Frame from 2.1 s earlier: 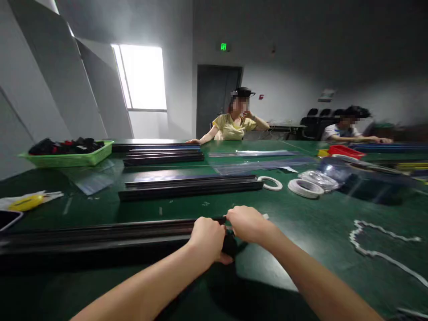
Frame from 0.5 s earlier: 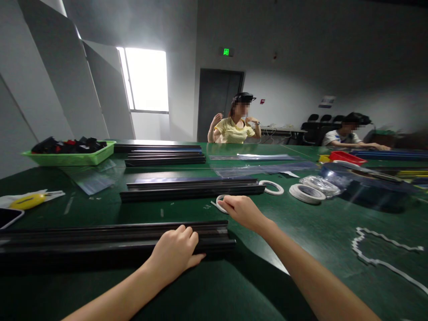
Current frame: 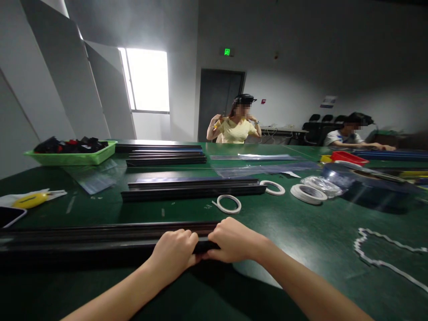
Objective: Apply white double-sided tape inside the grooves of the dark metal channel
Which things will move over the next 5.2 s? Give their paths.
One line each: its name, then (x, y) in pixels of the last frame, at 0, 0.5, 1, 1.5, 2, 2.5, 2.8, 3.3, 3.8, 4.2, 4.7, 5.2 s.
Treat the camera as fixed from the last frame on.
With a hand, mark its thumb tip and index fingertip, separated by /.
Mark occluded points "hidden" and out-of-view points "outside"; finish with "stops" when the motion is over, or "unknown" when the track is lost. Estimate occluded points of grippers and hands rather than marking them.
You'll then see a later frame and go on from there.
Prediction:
long dark metal channel: (112, 245) (113, 244) (113, 245) (113, 246) (127, 243) (127, 243) (129, 243) (156, 242) (157, 242) (166, 241) (186, 240) (187, 240)
right hand: (205, 255)/(219, 245) (209, 253)/(218, 247) (209, 255)/(219, 246) (209, 255)/(218, 246) (231, 249)/(238, 240) (207, 246)/(214, 246) (210, 246)/(218, 243) (242, 248)/(243, 242) (209, 250)/(211, 248) (219, 252)/(223, 248) (228, 251)/(231, 249) (210, 249)/(209, 248)

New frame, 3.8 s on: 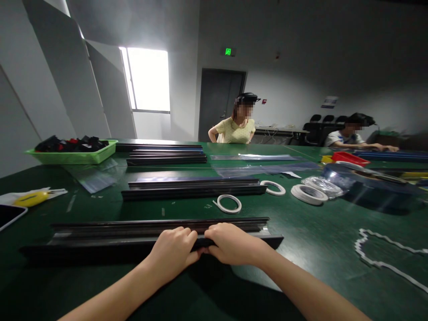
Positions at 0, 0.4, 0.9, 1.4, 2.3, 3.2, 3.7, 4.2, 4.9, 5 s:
long dark metal channel: (157, 241) (166, 240) (186, 239) (187, 239) (210, 239) (210, 239) (210, 239) (210, 239) (225, 238) (225, 238)
right hand: (208, 249)/(211, 247) (218, 251)/(222, 248) (228, 250)/(231, 249) (210, 249)/(209, 247) (234, 253)/(234, 245) (208, 248)/(208, 247) (208, 249)/(207, 246) (208, 249)/(207, 246) (222, 252)/(225, 247) (223, 252)/(225, 246)

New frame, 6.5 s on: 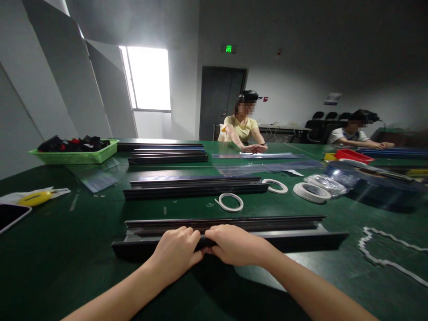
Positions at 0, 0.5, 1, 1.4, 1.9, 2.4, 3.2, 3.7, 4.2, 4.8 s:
long dark metal channel: (228, 236) (227, 236) (233, 236) (241, 235) (242, 235) (242, 235) (256, 233) (257, 233) (268, 232) (271, 233)
left hand: (201, 247)/(196, 244) (201, 248)/(196, 245) (202, 247)/(196, 244) (202, 246)/(195, 244) (200, 246)/(196, 244) (200, 246)/(196, 244) (201, 244)/(193, 242) (199, 245)/(193, 244) (200, 241)/(191, 240) (168, 222)/(178, 219)
right hand: (212, 249)/(212, 247) (212, 249)/(212, 247) (217, 250)/(216, 245) (227, 250)/(227, 246) (214, 250)/(214, 246) (213, 250)/(212, 245) (217, 250)/(221, 246) (210, 247)/(212, 246) (221, 249)/(224, 245) (210, 251)/(204, 229)

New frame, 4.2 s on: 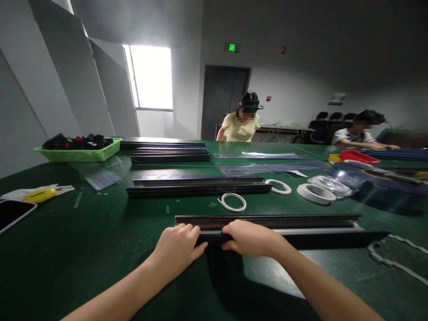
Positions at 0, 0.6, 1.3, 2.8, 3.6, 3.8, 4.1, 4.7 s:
left hand: (204, 240)/(195, 239) (172, 221)/(182, 217) (174, 223)/(177, 226) (177, 226)/(179, 227) (172, 225)/(175, 231) (172, 224)/(175, 230) (172, 225)/(175, 230) (176, 226)/(177, 230)
right hand: (225, 248)/(228, 245) (215, 250)/(208, 228) stops

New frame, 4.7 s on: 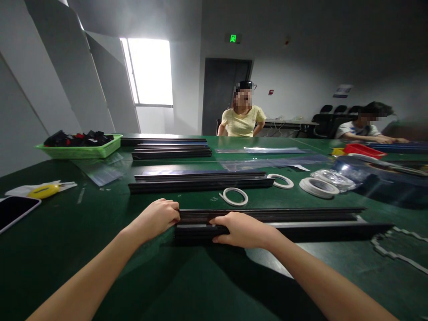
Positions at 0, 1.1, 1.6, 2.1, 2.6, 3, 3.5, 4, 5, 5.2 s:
left hand: (178, 220)/(179, 224) (181, 217)/(177, 225) (178, 219)/(176, 225) (179, 219)/(180, 222) (179, 219)/(182, 220) (182, 217)/(185, 219) (189, 216)/(189, 220) (183, 222)/(203, 212) (183, 223)/(194, 222) (184, 223)/(194, 222)

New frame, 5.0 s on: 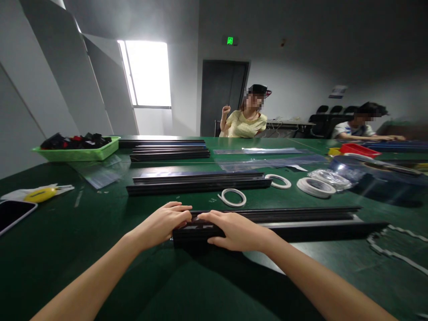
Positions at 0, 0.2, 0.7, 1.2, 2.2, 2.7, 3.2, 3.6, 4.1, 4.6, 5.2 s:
long dark metal channel: (274, 226) (275, 226) (274, 226) (274, 226) (274, 225) (274, 226) (274, 225) (275, 226) (263, 226) stops
white tape backing strip: hidden hidden hidden hidden hidden (200, 222) (206, 215) (206, 216) (206, 215) (204, 217) (204, 219)
left hand: (181, 225)/(192, 224) (182, 225)/(192, 224) (181, 223)/(193, 222) (182, 224)/(193, 222) (180, 226)/(192, 223) (183, 219)/(193, 221) (203, 243)/(201, 226) (200, 239)/(196, 234) (190, 238)/(182, 236) (195, 239)/(186, 234) (195, 239)/(186, 234)
right hand: (212, 241)/(198, 218) (211, 244)/(198, 216) (210, 243)/(198, 216) (210, 244)/(196, 216) (210, 243)/(197, 218) (208, 229)/(200, 219) (211, 215)/(210, 217) (212, 213)/(211, 217) (214, 211)/(212, 208) (212, 215)/(213, 215) (214, 218)/(211, 219)

